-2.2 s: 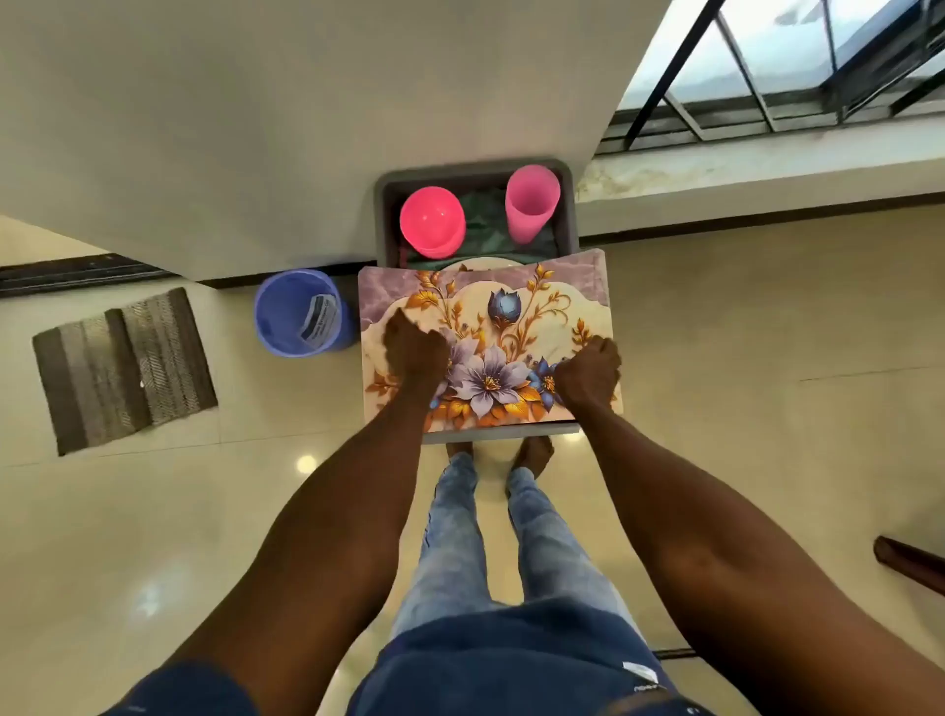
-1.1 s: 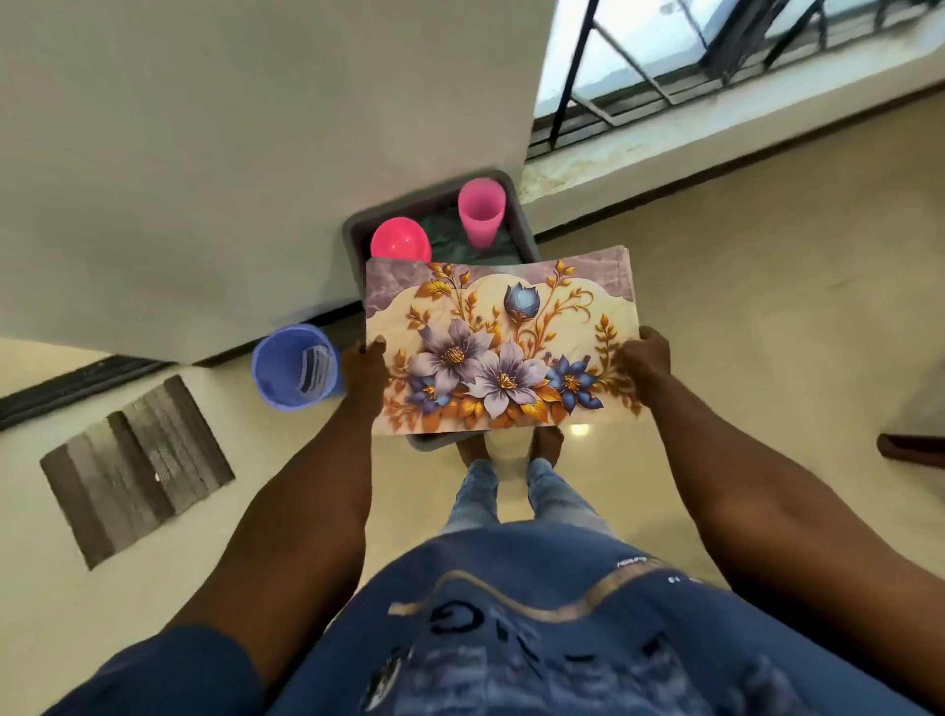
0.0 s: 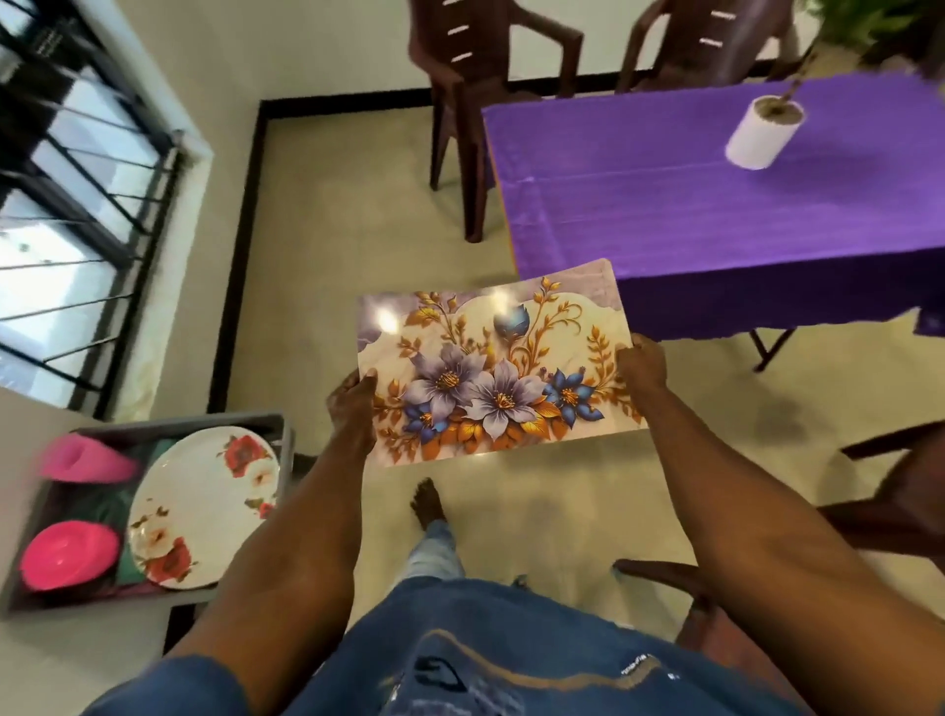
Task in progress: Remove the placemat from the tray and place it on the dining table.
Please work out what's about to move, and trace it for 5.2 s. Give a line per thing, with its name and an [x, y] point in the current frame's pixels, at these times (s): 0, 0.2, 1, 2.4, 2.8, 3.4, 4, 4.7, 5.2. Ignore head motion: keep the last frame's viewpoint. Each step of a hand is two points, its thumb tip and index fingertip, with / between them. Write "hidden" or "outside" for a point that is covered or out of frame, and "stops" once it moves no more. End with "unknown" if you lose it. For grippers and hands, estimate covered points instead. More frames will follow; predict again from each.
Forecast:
floral placemat: [496, 369] [558, 352] [640, 227] [655, 215] [654, 216] [663, 210] [659, 209] [660, 202] [656, 210]
left hand: [376, 371]/[380, 368] [440, 346]/[439, 341] [539, 223]/[540, 234] [565, 228]/[555, 228] [565, 229]/[556, 234] [595, 212]/[573, 198] [579, 201]/[572, 199] [574, 202]/[564, 206] [567, 209]/[555, 213]
right hand: [620, 352]/[610, 346] [689, 346]/[688, 335] [744, 215]/[738, 215] [748, 208]/[743, 209] [738, 215]/[751, 207] [735, 217]/[747, 210] [734, 217]/[750, 208] [748, 186]/[755, 188] [755, 187]/[752, 190]

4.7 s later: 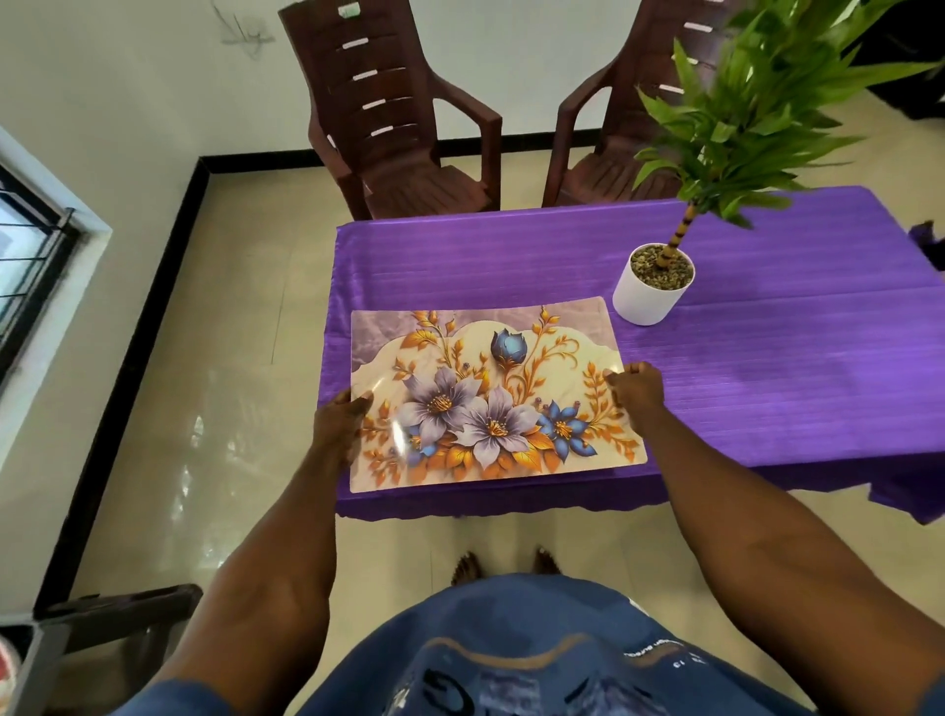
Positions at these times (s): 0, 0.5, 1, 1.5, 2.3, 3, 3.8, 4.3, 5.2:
floral placemat: [490, 391] [493, 399] [493, 398] [502, 400] [756, 416] [778, 376] stops
left hand: [374, 395]/[371, 391] [374, 394]/[367, 393] [357, 394]/[358, 399] [378, 393]/[368, 389] [694, 404]/[676, 395] [734, 353]/[716, 346] [786, 403]/[741, 383] [799, 406]/[753, 384] [798, 408]/[758, 382]
right hand: [607, 372]/[616, 375] [615, 375]/[617, 373] [619, 374]/[621, 371] [626, 372]/[632, 369] outside outside [938, 379]/[924, 362] [934, 386]/[932, 355] [942, 382]/[943, 356]

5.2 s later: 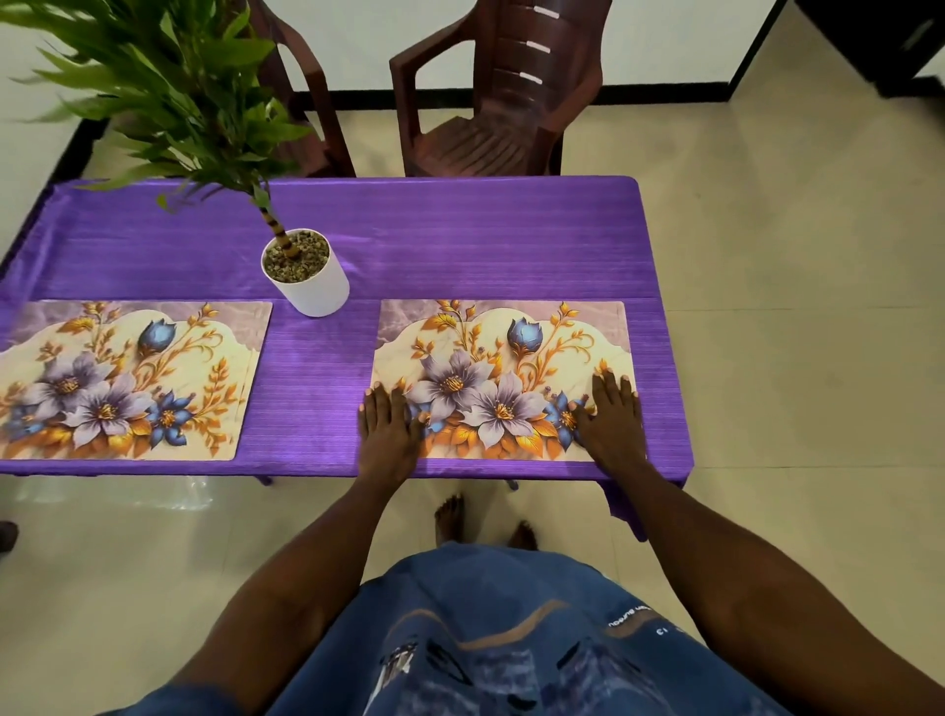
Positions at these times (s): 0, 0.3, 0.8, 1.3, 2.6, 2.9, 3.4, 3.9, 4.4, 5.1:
floral placemat: [128, 378] [128, 378] [128, 378] [128, 378] [163, 376] [156, 376] [152, 376] [147, 379] stops
left hand: [419, 419]/[393, 387] [417, 420]/[389, 387] [342, 425]/[325, 414] [81, 477]/[80, 466] outside outside outside outside outside outside
right hand: [579, 405]/[601, 376] [576, 402]/[601, 372] [461, 401]/[465, 385] [230, 447]/[230, 435] [94, 412]/[114, 374] [94, 414]/[118, 377] [165, 403]/[209, 382] [193, 416]/[226, 401] [201, 404]/[218, 393] [170, 393]/[201, 388]

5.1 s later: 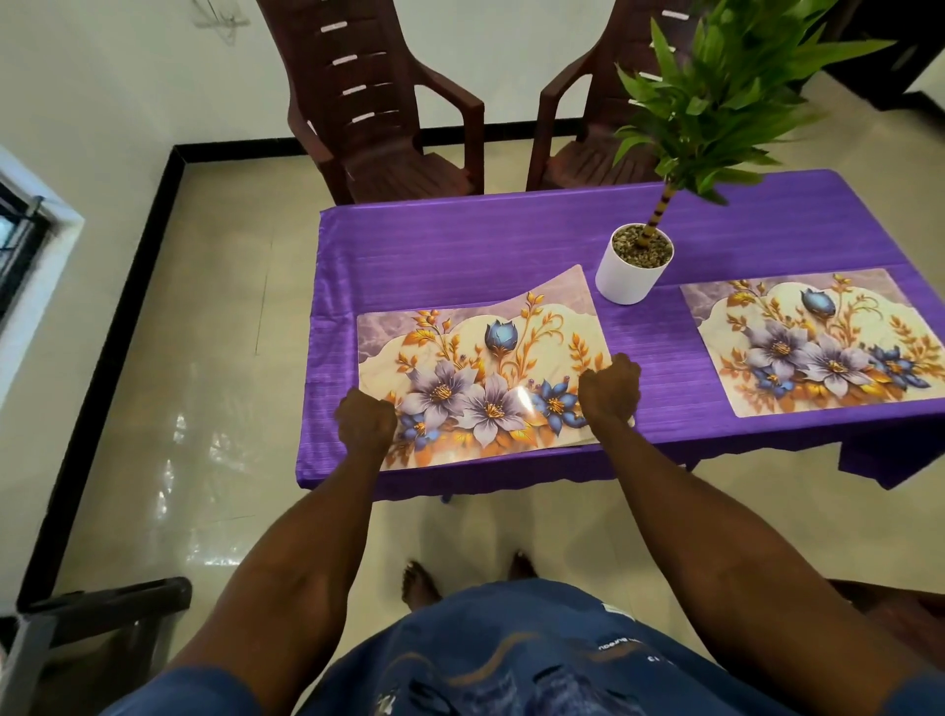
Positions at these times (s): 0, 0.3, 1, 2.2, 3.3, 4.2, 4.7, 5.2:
floral placemat: [484, 378] [488, 382] [467, 359] [127, 387] [284, 165] [382, 181] [419, 195] [479, 191]
left hand: [382, 400]/[363, 400] [381, 400]/[361, 402] [350, 382]/[343, 384] [1, 439]/[8, 424] [248, 146]/[262, 145] [435, 140]/[449, 151] [498, 179]/[501, 184] [560, 200]/[566, 201]
right hand: [593, 371]/[613, 365] [598, 365]/[595, 355] [583, 361]/[579, 353] [266, 357]/[264, 348] [345, 217]/[346, 220] [355, 262]/[367, 272] [357, 272]/[365, 283] [400, 240]/[400, 246]

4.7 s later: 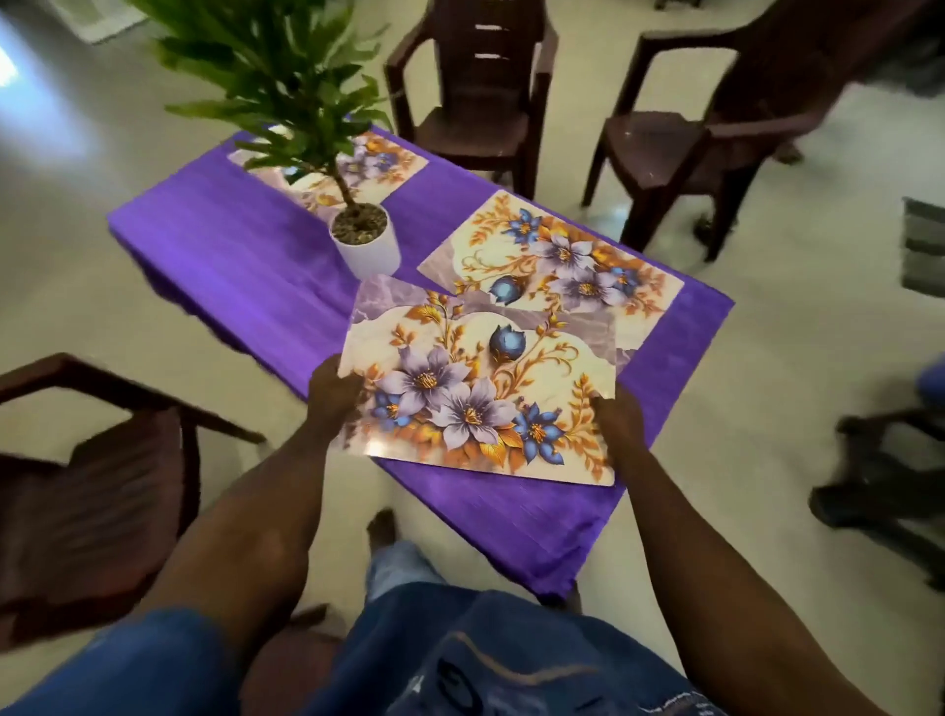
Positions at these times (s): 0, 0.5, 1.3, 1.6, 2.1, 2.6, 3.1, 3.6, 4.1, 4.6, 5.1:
floral placemat: [481, 384] [412, 390] [419, 393] [417, 394] [422, 394] [434, 397] [437, 394] [438, 395] [439, 392] [440, 395] [449, 398]
left hand: [363, 378]/[363, 375] [316, 351]/[312, 346] [333, 335]/[335, 330] [332, 341]/[332, 335] [338, 341]/[337, 330] [351, 346]/[349, 331] [355, 345]/[353, 332] [355, 340]/[353, 332] [355, 340]/[357, 334] [361, 339]/[357, 337] [362, 343]/[355, 329]
right hand: [595, 393]/[592, 386] [507, 437]/[509, 436] [510, 465]/[521, 464] [508, 473]/[521, 468] [509, 468]/[520, 469] [523, 470]/[538, 475] [528, 468]/[557, 472] [521, 472]/[556, 477] [517, 472]/[552, 477] [522, 464]/[554, 484] [540, 479]/[563, 488]

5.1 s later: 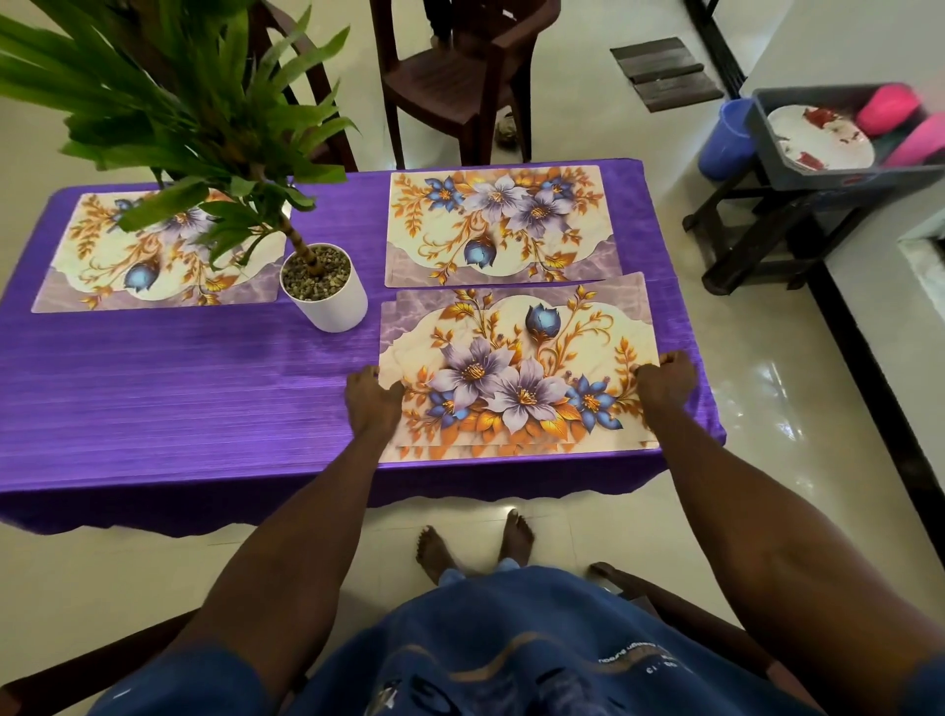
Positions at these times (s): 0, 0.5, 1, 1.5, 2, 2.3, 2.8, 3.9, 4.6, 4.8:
floral placemat: [524, 366] [519, 363] [483, 410] [314, 443] [174, 454] [145, 413] [133, 389] stops
left hand: [401, 382]/[379, 376] [400, 361]/[376, 364] [338, 391]/[339, 390] [153, 480]/[160, 474] outside/[7, 478] outside outside [6, 390]/[6, 390] [17, 394]/[5, 390] [15, 394]/[4, 390]
right hand: [647, 368]/[663, 362] [639, 375]/[643, 354] [612, 413]/[600, 394] [440, 419]/[436, 399] [298, 422]/[284, 411] [261, 385]/[257, 372] [246, 373]/[258, 364] [241, 381]/[269, 372] [243, 384]/[265, 362] [245, 383]/[265, 363]

